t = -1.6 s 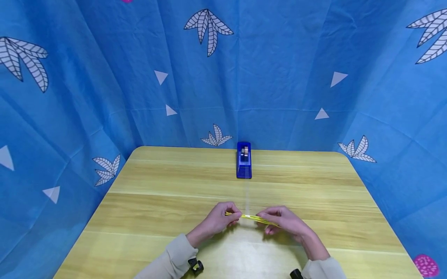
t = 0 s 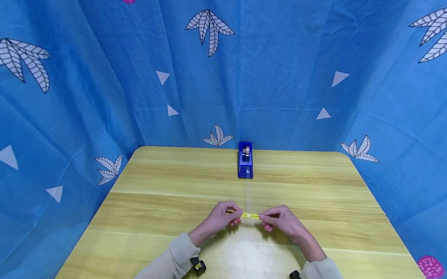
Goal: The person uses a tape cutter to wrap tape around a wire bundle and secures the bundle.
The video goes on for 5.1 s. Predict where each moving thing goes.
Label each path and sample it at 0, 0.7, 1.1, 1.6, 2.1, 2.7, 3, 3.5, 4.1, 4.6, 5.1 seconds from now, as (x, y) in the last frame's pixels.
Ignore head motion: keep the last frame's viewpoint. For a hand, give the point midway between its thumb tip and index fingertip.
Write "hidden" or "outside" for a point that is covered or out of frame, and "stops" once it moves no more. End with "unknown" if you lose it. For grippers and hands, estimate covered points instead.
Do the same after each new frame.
right hand: (260, 217) (260, 216) (260, 215) (259, 215) (259, 209) (260, 213) (260, 212) (259, 212) (261, 204) (259, 211) (259, 210)

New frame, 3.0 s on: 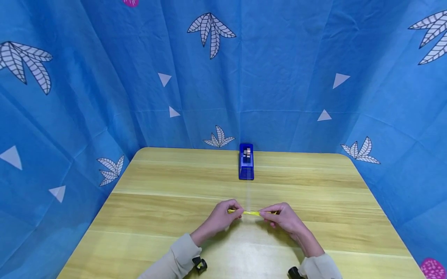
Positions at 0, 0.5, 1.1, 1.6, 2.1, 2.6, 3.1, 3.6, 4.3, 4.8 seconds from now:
right hand: (261, 213) (260, 213) (262, 205) (260, 212) (260, 211) (260, 211) (267, 199) (261, 211) (260, 210) (261, 204)

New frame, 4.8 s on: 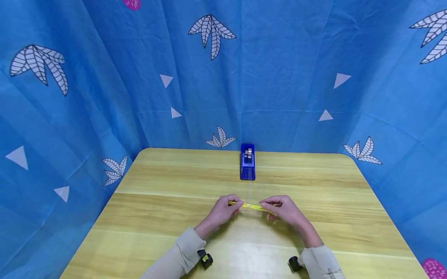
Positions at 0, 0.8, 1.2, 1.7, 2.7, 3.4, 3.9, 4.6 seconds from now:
right hand: (262, 204) (261, 207) (261, 207) (260, 206) (262, 200) (259, 205) (259, 202) (262, 192)

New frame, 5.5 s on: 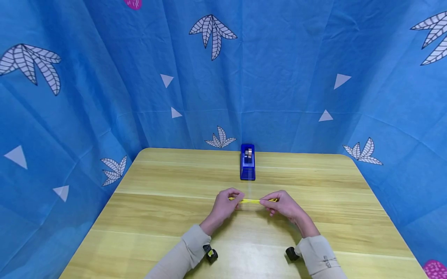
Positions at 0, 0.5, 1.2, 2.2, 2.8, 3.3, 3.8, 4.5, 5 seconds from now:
right hand: (261, 202) (260, 202) (261, 201) (261, 198) (262, 193) (263, 196) (261, 199) (265, 191) (263, 196)

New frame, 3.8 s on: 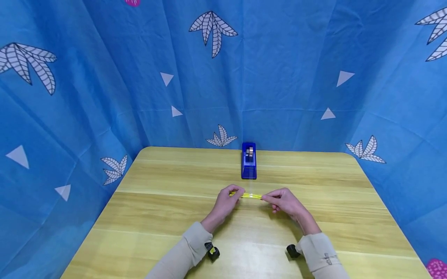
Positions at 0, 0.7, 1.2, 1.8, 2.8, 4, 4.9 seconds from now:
right hand: (263, 198) (266, 190) (265, 195) (265, 193) stops

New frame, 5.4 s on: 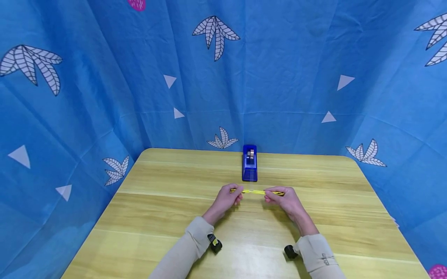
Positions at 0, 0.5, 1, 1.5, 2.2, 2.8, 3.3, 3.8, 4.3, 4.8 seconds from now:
left hand: (245, 190) (245, 188) (245, 189) (244, 186) (243, 185) (243, 183) stops

